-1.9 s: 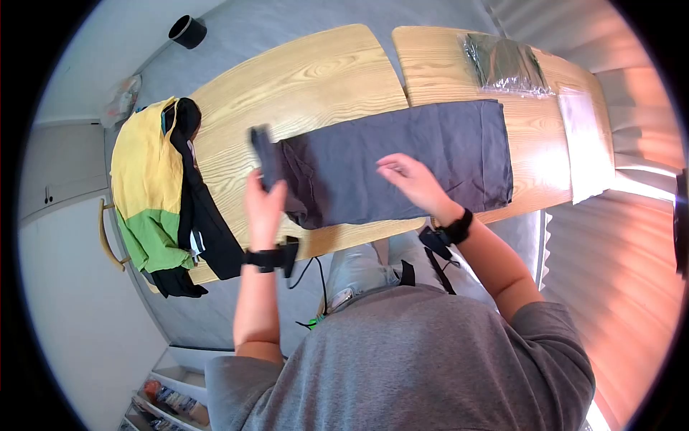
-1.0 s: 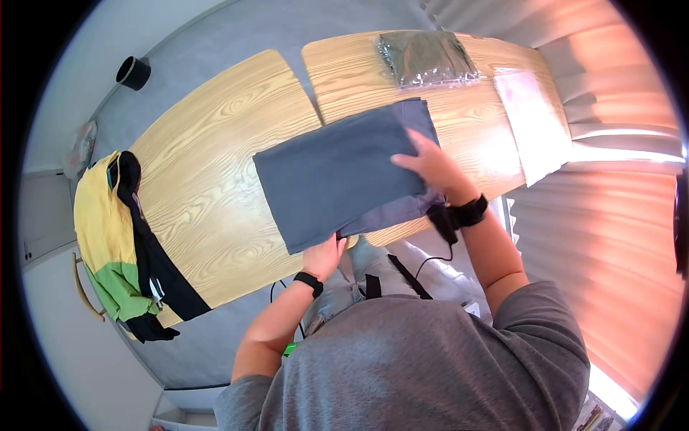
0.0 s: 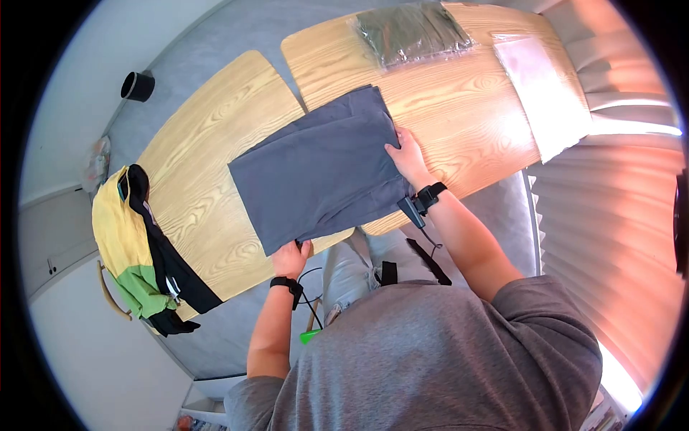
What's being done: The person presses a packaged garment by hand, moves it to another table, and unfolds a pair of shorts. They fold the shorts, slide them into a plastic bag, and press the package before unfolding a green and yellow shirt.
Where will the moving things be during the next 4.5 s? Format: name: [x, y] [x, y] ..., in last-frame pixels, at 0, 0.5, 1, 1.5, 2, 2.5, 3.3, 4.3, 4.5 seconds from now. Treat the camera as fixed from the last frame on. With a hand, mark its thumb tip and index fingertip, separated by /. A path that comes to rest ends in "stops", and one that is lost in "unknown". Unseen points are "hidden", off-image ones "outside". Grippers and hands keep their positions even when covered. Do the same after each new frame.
dark gray shorts: [320, 170] [316, 173] [313, 174] [350, 147] [352, 147] [358, 149] [359, 156] stops
left hand: [308, 238]/[291, 228] [268, 234]/[258, 233] [266, 216]/[264, 215] [399, 168]/[376, 140] [380, 199]/[378, 178] [374, 213]/[379, 185] [337, 191]/[326, 181] [341, 192]/[347, 191] [343, 189]/[349, 189]
right hand: [385, 141]/[394, 126] [391, 143]/[410, 135] [380, 150]/[386, 138] [398, 128]/[386, 137] [378, 128]/[386, 127] [398, 141]/[404, 142] [401, 165]/[418, 154] [417, 183]/[416, 159] [387, 221]/[377, 194]

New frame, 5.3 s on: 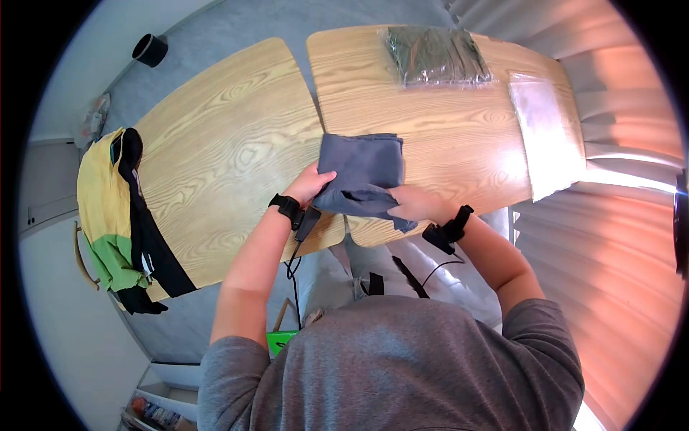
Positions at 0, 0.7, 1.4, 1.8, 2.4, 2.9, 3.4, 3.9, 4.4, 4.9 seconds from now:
dark gray shorts: [363, 176] [332, 227] [521, 260] [513, 291] [514, 279] [514, 274] [524, 248] [421, 226] [388, 231] [351, 233]
clear plastic bag: hidden hidden [578, 164] [563, 151] [559, 148] [567, 153] [503, 191] [224, 190] [212, 213] [212, 205]
left hand: [336, 169]/[340, 161] [298, 223]/[335, 217] [507, 189]/[512, 182] [531, 159]/[535, 155] [524, 152]/[525, 150] [533, 148]/[535, 150] [415, 203]/[435, 197] [243, 236]/[247, 220] [237, 249]/[244, 228] [279, 237]/[266, 219]
right hand: [389, 210]/[382, 202] [374, 230]/[358, 222] [526, 264]/[524, 261] [518, 295]/[514, 294] [519, 283]/[515, 281] [520, 278]/[514, 276] [533, 248]/[529, 246] [436, 227]/[431, 220] [398, 234]/[396, 224] [363, 251]/[367, 233]

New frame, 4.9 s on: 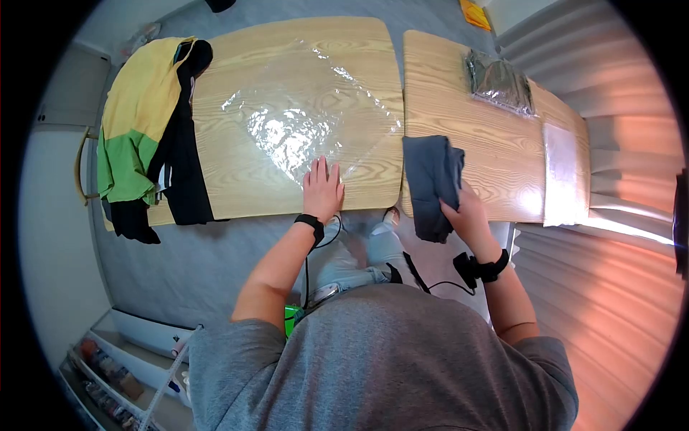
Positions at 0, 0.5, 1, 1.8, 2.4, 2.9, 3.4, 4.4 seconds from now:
dark gray shorts: [433, 184] [364, 177] [371, 179] [339, 144] [338, 127] [314, 145] [316, 154] [314, 144]
clear plastic bag: [310, 116] [298, 115] [304, 115] [293, 119] [317, 111] [304, 122] [308, 130] [305, 135]
left hand: [341, 182]/[335, 161] [317, 177]/[321, 143] [343, 167]/[338, 130] [357, 170]/[382, 136] [337, 201]/[372, 172] [316, 192]/[331, 163] [332, 224]/[343, 205] [340, 230]/[342, 217]
right hand: [440, 202]/[446, 188] [388, 195]/[386, 182] [376, 181]/[379, 171] [360, 168]/[359, 155] [342, 151]/[351, 146] [338, 137]/[349, 126] [359, 144]/[357, 124] [289, 189]/[282, 166]

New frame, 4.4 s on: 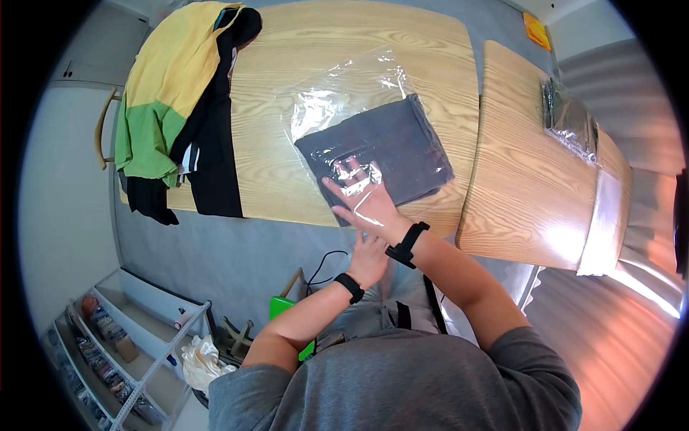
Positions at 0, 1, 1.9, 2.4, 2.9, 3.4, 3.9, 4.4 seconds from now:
dark gray shorts: [375, 154] [342, 111] [331, 117] [330, 117] [332, 118] [327, 115] [334, 124] [340, 127]
clear plastic bag: [366, 142] [356, 133] [349, 136] [347, 136] [345, 135] [350, 137] [347, 147] [348, 149]
left hand: [384, 253]/[389, 239] [390, 246]/[398, 221] [391, 247]/[399, 222] [390, 245]/[400, 221] [393, 247]/[400, 223] [392, 249]/[399, 228] [368, 266]/[377, 246] [298, 178]/[300, 186]
right hand: [337, 202]/[332, 174] [346, 148]/[345, 119] [356, 111]/[354, 95] [353, 108]/[364, 84] [342, 83]/[364, 52] [319, 162]/[313, 134] [384, 247]/[370, 216] [411, 143]/[417, 145]

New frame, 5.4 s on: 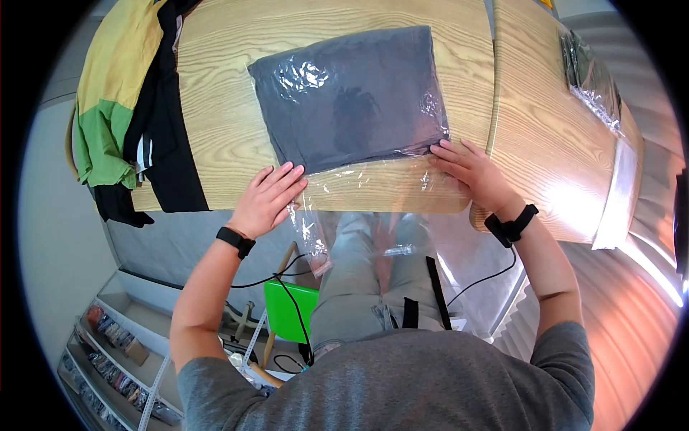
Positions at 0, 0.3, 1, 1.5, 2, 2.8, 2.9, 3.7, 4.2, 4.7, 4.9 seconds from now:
dark gray shorts: [351, 100] [350, 103] [349, 109] [350, 103] [332, 96] [322, 88] [322, 87] [327, 85] [330, 84] [332, 89] [357, 104]
clear plastic bag: [355, 129] [356, 133] [350, 110] [352, 104] [337, 97] [328, 90] [328, 89] [331, 88] [333, 87] [336, 92] [360, 107]
left hand: [287, 200]/[305, 178] [289, 190]/[300, 178] [272, 155]/[284, 170] [273, 154]/[285, 169] [328, 137]/[315, 98] [326, 126]/[310, 83] [326, 126]/[310, 83] unknown
right hand: [453, 173]/[434, 158] [457, 155]/[444, 151] [450, 124]/[444, 141] [348, 131]/[354, 93] [332, 121]/[330, 85] unknown

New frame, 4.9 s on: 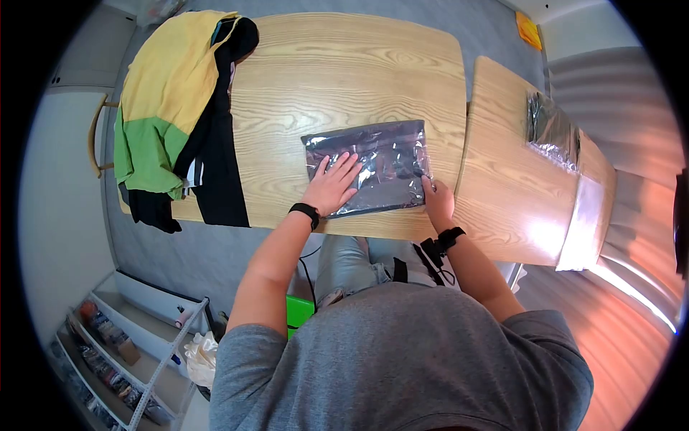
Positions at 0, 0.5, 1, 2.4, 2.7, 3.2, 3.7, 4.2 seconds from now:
dark gray shorts: [368, 167] [370, 165] [368, 157] [368, 157] [366, 156] stops
clear plastic bag: [369, 167] [371, 165] [369, 157] [369, 157] [367, 157] stops
left hand: [354, 188]/[360, 162] [356, 185]/[364, 157] [373, 154]/[365, 125] [348, 169]/[323, 139] [348, 169]/[325, 139] [347, 166]/[325, 133] [352, 156]/[338, 122] [351, 157]/[339, 122]
right hand: [423, 174]/[428, 182] [382, 173]/[384, 155] [375, 155]/[373, 129] [366, 183]/[363, 157] [366, 181]/[363, 156] [368, 174]/[365, 151] [376, 147]/[374, 125] [376, 147]/[375, 125]

